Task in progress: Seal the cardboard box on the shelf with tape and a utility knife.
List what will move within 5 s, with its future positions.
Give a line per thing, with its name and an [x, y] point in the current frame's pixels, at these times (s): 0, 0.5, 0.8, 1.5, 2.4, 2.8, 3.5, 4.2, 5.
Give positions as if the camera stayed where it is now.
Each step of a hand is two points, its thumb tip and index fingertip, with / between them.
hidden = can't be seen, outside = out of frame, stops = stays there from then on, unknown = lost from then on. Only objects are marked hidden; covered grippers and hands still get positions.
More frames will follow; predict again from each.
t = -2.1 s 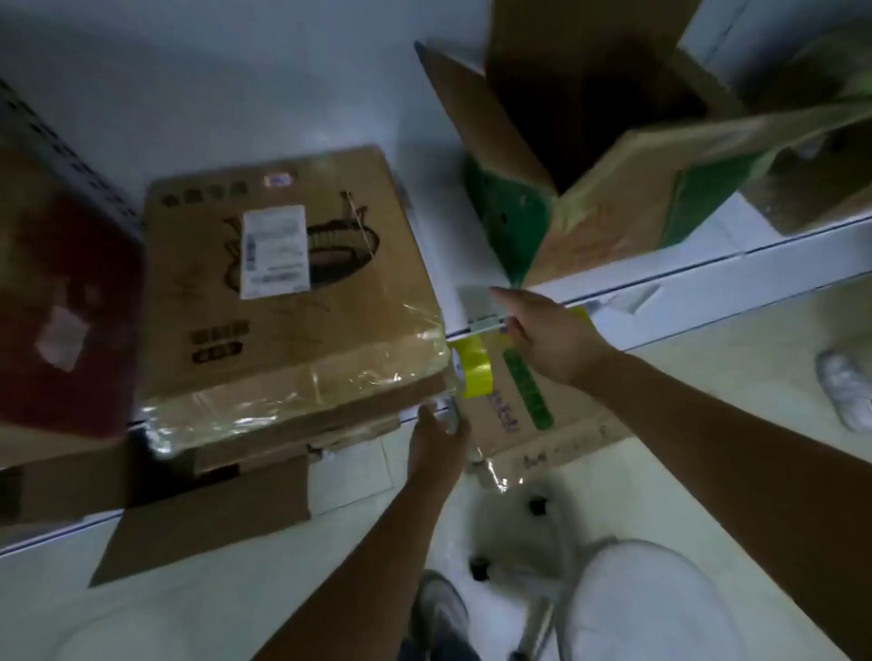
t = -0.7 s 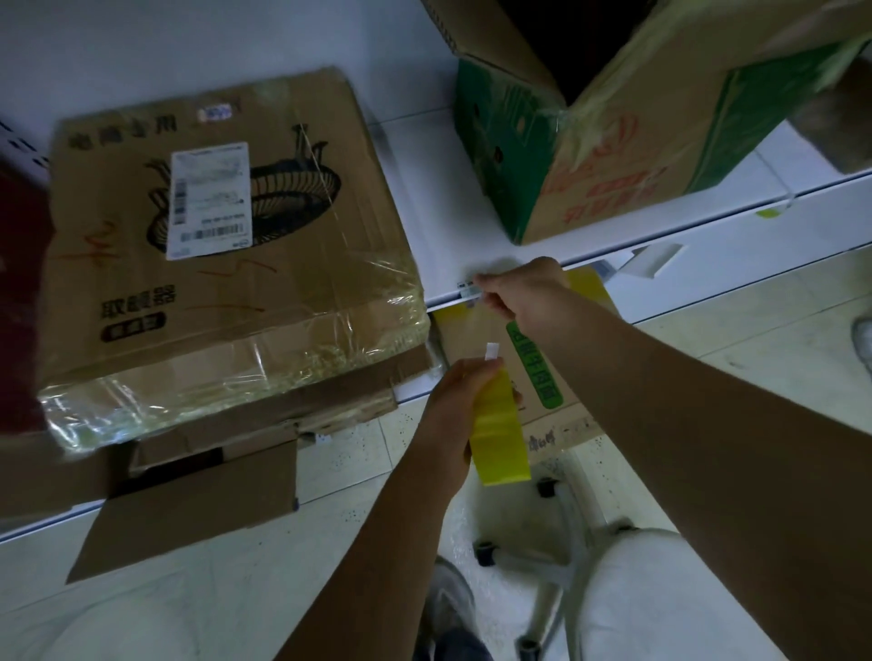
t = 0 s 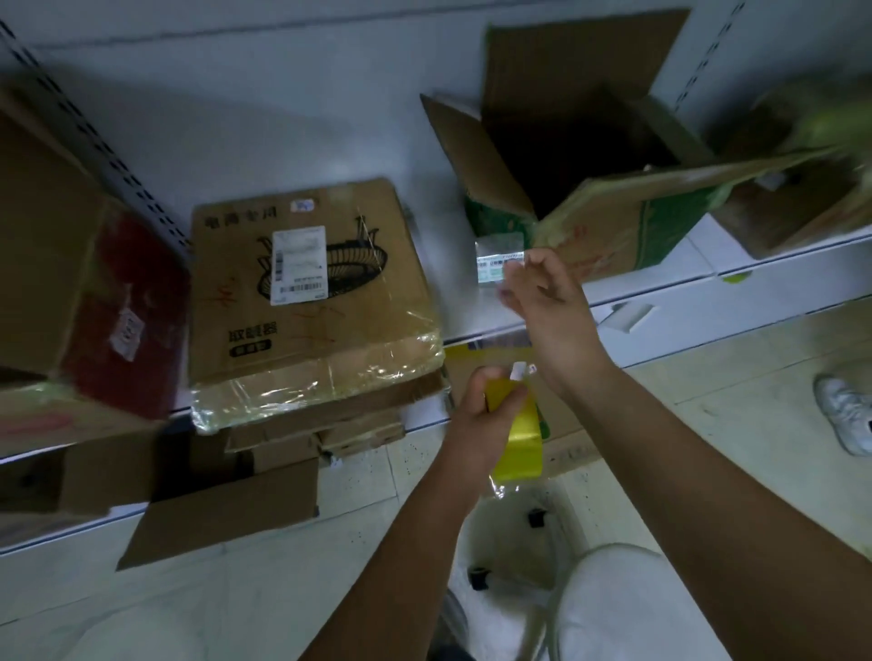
left hand: [529, 379]/[522, 370] [807, 447]/[773, 329] unknown

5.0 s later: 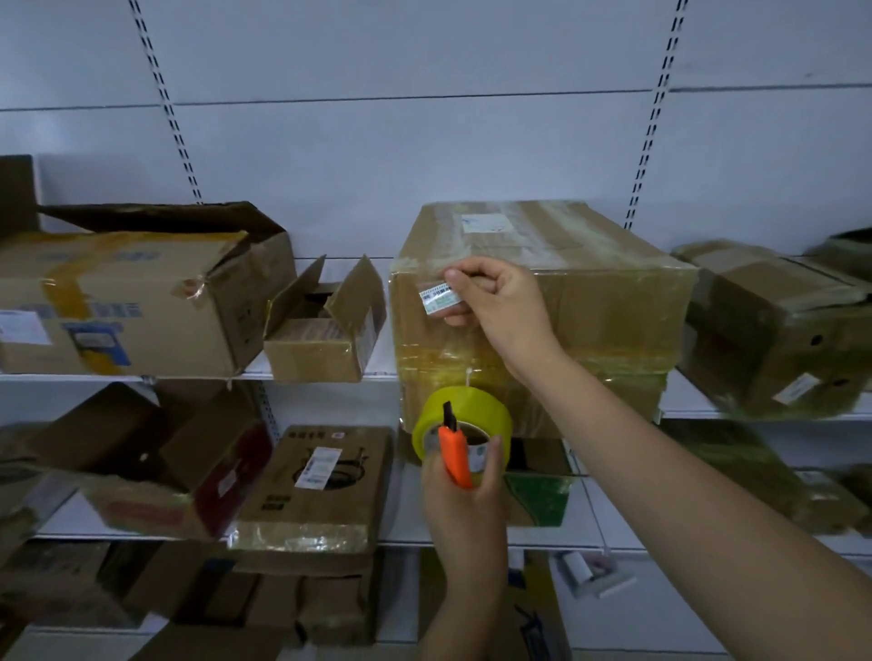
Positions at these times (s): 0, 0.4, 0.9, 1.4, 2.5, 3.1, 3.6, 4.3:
yellowish packing tape roll: [462, 429] [482, 438] [465, 393] [586, 429] [554, 429] [528, 396] [518, 392] [459, 386]
orange utility knife: [455, 452] [510, 478] [498, 404] [625, 410] [591, 459] [555, 445] [546, 418] [468, 409]
large taped cardboard box: [535, 313] [535, 313] [535, 313] [535, 313] [527, 314] [524, 312] [518, 307] [522, 314]
left hand: [495, 436]/[477, 458] [524, 472]/[505, 472] [499, 423]/[489, 402] [627, 415]/[612, 386] [563, 483]/[576, 446] [504, 439]/[544, 421] [536, 427]/[539, 398] [480, 432]/[461, 395]
right hand: [449, 274]/[443, 274] [500, 253]/[493, 251] [612, 280]/[601, 273] [742, 383]/[728, 370] [665, 354]/[641, 369] [662, 343]/[634, 334] [638, 323]/[658, 306] [651, 323]/[660, 316]

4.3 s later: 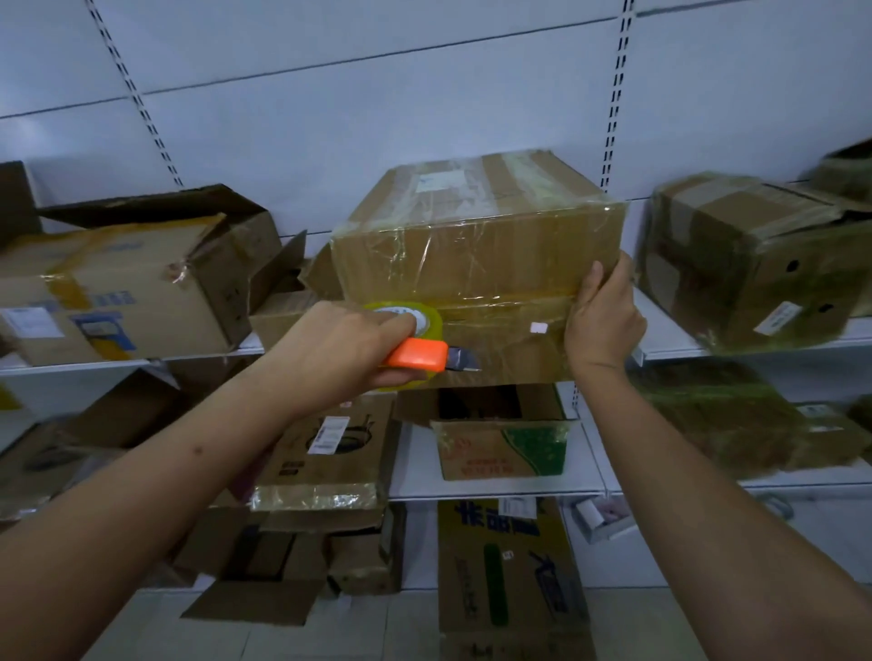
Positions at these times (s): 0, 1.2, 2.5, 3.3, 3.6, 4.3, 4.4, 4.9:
yellowish packing tape roll: [399, 334] [305, 339] [294, 334] [318, 329] [331, 338] [392, 317] [390, 314] [374, 332]
orange utility knife: [409, 354] [323, 313] [328, 292] [314, 211] [367, 225] [426, 281] [413, 327] [377, 358]
large taped cardboard box: [477, 266] [474, 267] [419, 265] [444, 271] [471, 268] [505, 265] stops
left hand: [421, 374]/[402, 342] [339, 324]/[319, 303] [337, 314]/[324, 303] [327, 310]/[332, 271] [328, 347]/[361, 310] [406, 320]/[403, 309] [404, 316]/[401, 307] [397, 318]/[403, 322]
right hand: [599, 261]/[616, 255] [598, 267]/[611, 271] [284, 307]/[309, 307] [286, 242]/[329, 205] [337, 249]/[372, 232] [395, 277]/[434, 268] [380, 318]/[425, 318] [361, 364]/[387, 355]

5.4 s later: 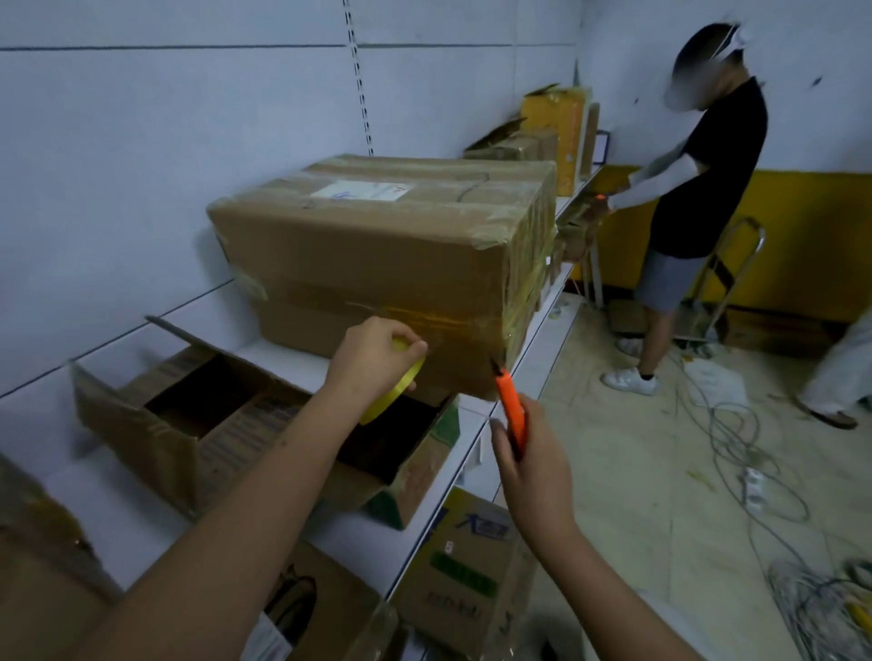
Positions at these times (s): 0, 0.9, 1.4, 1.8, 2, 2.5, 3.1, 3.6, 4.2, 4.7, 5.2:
yellowish packing tape roll: [391, 377] [468, 388] [513, 385] [531, 486] [528, 487] [531, 480] [504, 457] [504, 447] [490, 427] [501, 420] [501, 420]
orange utility knife: [511, 405] [502, 313] [520, 211] [533, 126] [508, 134] [510, 168] [512, 179] [516, 180] [480, 235] [458, 224] [467, 187]
left hand: [426, 338]/[423, 341] [469, 360]/[484, 353] [519, 334]/[480, 311] [545, 429]/[515, 404] [541, 431]/[516, 410] [543, 434]/[523, 415] [515, 408]/[499, 411] [512, 408]/[502, 407] [487, 385]/[482, 393] [491, 336]/[422, 303] [483, 333]/[420, 317]
right hand: [490, 421]/[501, 394] [465, 344]/[466, 339] [491, 254]/[515, 270] [501, 181]/[520, 195] [484, 188]/[507, 198] [484, 215]/[498, 225] [488, 219]/[493, 227] [492, 221]/[496, 229] [459, 272]/[464, 235] [457, 250]/[444, 230] [454, 210]/[459, 229]

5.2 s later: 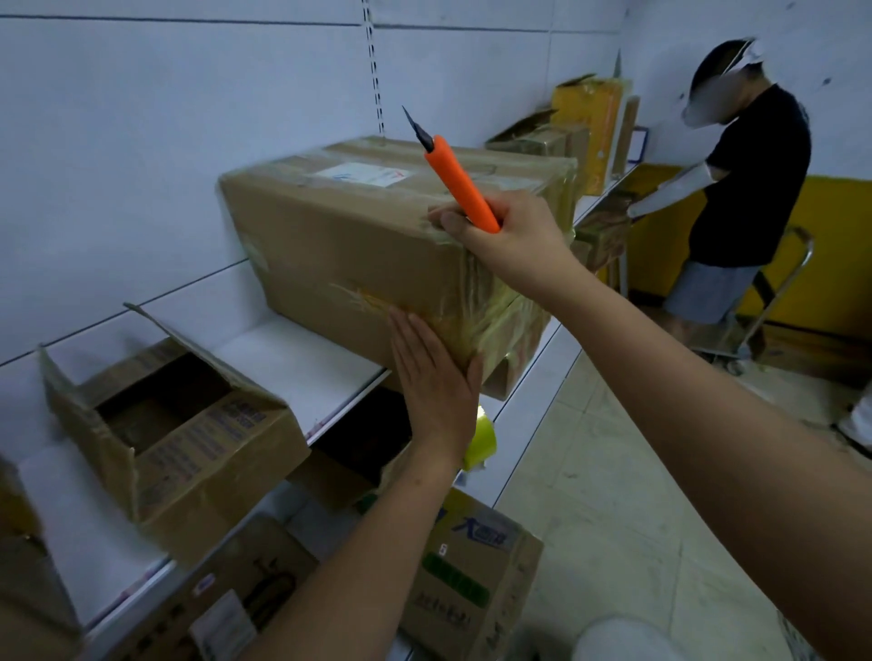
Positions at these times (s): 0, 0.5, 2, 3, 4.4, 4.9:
yellowish packing tape roll: [477, 436] [470, 446] [461, 464] [460, 482] [450, 483] [447, 492]
orange utility knife: [459, 183] [490, 201] [514, 356] [513, 451] [509, 435] [556, 456]
left hand: [474, 344]/[409, 321] [483, 396]/[463, 397] [468, 431]/[462, 415] [466, 438]/[463, 431] [464, 426]/[456, 424] [450, 443]/[444, 443]
right hand: [439, 209]/[452, 229] [459, 230]/[456, 188] [506, 379]/[528, 350] [489, 428]/[485, 458] [491, 416]/[478, 447] [544, 423]/[522, 454]

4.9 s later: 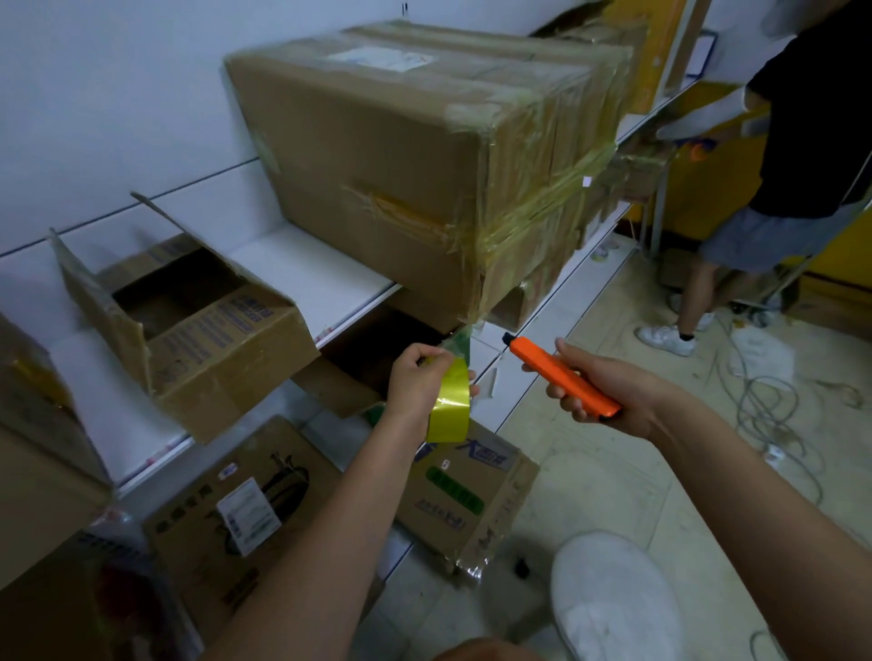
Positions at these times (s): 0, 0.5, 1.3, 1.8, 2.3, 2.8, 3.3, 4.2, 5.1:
yellowish packing tape roll: [448, 399] [493, 411] [702, 495] [803, 335] [759, 211] [701, 137] [695, 168] [677, 192] [649, 195]
orange utility knife: [560, 376] [574, 359] [811, 406] [844, 240] [736, 148] [692, 10] outside [619, 23] [616, 46]
left hand: [455, 358]/[450, 358] [502, 371]/[493, 374] [678, 419]/[692, 445] [801, 295]/[800, 296] [782, 174]/[739, 154] [710, 105]/[672, 100] [694, 134]/[667, 147] [675, 175]/[661, 183] [643, 172]/[624, 176]
right hand: [551, 344]/[526, 372] [564, 363]/[550, 364] [800, 425]/[783, 441] [819, 281]/[827, 267] [732, 179]/[743, 171] [679, 54]/[699, 46] [646, 10]/[643, 5] [618, 61]/[617, 57] [616, 67]/[601, 64]

